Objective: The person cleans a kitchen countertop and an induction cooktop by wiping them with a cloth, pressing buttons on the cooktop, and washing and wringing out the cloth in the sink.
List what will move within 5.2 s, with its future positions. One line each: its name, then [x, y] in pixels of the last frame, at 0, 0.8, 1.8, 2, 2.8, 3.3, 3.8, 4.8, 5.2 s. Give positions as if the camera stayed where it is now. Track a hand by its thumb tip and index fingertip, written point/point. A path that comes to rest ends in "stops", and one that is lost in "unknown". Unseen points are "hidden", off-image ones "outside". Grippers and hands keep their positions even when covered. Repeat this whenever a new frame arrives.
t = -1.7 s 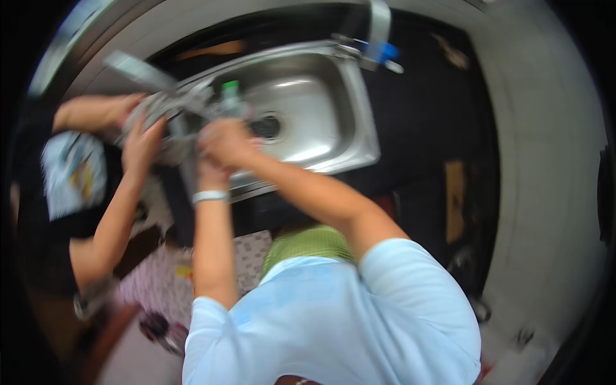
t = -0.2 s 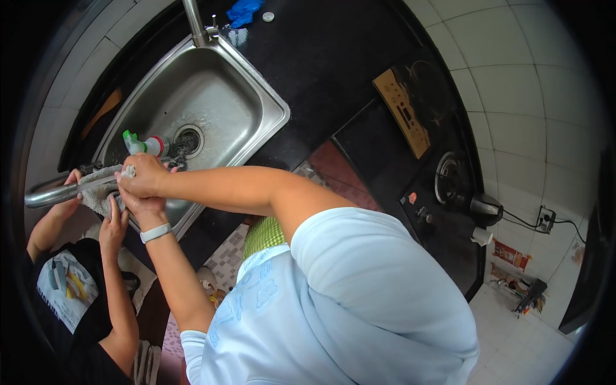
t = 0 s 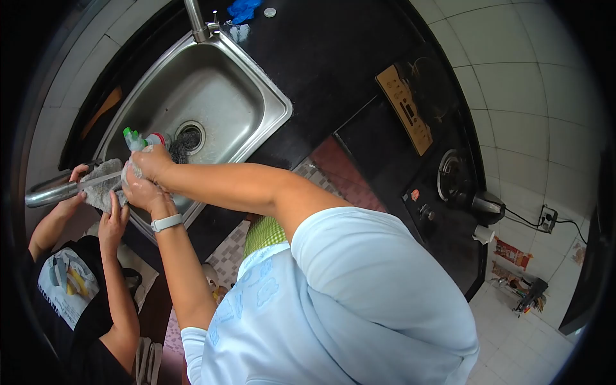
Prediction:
light grey cleaning cloth: [133, 171] [170, 182] [133, 193] [140, 182] [119, 187] [98, 185] [103, 168] [131, 161] [120, 160]
left hand: [128, 163]/[127, 156] [158, 170]/[156, 159] [108, 222]/[110, 211] [123, 217]/[125, 211] [143, 205]/[144, 197] [96, 203]/[108, 175] [103, 147]/[109, 134] [123, 166]/[129, 157] [107, 165]/[115, 149]
right hand: [133, 154]/[136, 159] [156, 152]/[150, 162] [164, 133]/[165, 127] [129, 147]/[129, 147] [93, 181]/[98, 177] [75, 170]/[78, 184] [89, 155]/[101, 144] [105, 129]/[105, 140] [110, 177]/[113, 158]

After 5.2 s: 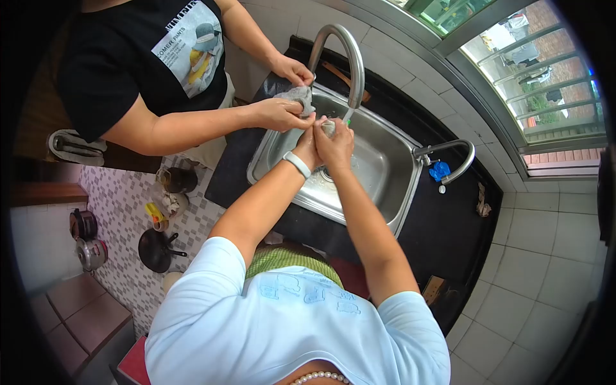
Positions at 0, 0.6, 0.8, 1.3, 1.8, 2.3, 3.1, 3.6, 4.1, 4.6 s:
light grey cleaning cloth: [327, 127] [324, 129] [333, 140] [339, 145] [355, 143] [361, 177] [358, 181] [368, 161] [351, 125] [359, 138]
left hand: [317, 111]/[332, 119] [321, 119]/[334, 122] [329, 121]/[339, 125] [331, 117]/[345, 121] [356, 133]/[358, 131] [371, 164]/[368, 162] [335, 164]/[334, 172] [313, 145]/[314, 142] [321, 119]/[357, 146] [329, 101]/[335, 102]
right hand: [318, 121]/[330, 120] [317, 121]/[326, 122] [338, 107]/[339, 117] [335, 121]/[336, 117] [363, 123]/[354, 127] [358, 148]/[352, 150] [423, 144]/[403, 155] [441, 125]/[419, 130] [379, 103]/[366, 101] [394, 153]/[388, 154]

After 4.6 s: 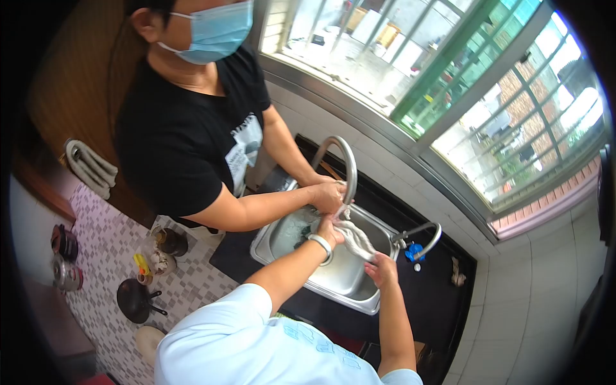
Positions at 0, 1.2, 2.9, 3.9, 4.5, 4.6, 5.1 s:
light grey cleaning cloth: [356, 241] [341, 220] [345, 244] [345, 252] [359, 271] [358, 270] [345, 262]
left hand: [337, 211]/[341, 212] [330, 232]/[330, 239] [339, 229]/[354, 233] [350, 260]/[347, 267] [371, 266]/[372, 264] [370, 269]/[370, 267] [361, 271]/[358, 256]
right hand: [381, 252]/[376, 252] [344, 222]/[348, 212] [367, 225]/[353, 214] [366, 236]/[355, 231] [361, 234]/[363, 243] [362, 230]/[359, 245] [349, 237]/[347, 239]

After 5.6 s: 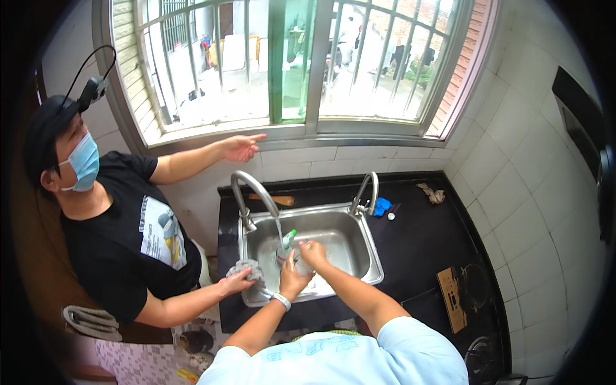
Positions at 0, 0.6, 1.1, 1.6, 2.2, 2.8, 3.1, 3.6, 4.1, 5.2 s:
light grey cleaning cloth: [302, 264] [276, 280] [289, 317] [323, 340] outside outside outside outside outside [424, 383]
left hand: [313, 271]/[293, 247] [263, 276]/[268, 277] [275, 293]/[290, 294] [302, 327]/[316, 328] outside outside outside [400, 378]/[397, 377] outside outside
right hand: [299, 240]/[303, 246] [287, 280]/[288, 268] [307, 303]/[309, 297] [367, 328]/[364, 311] outside outside outside outside outside outside/[434, 376]

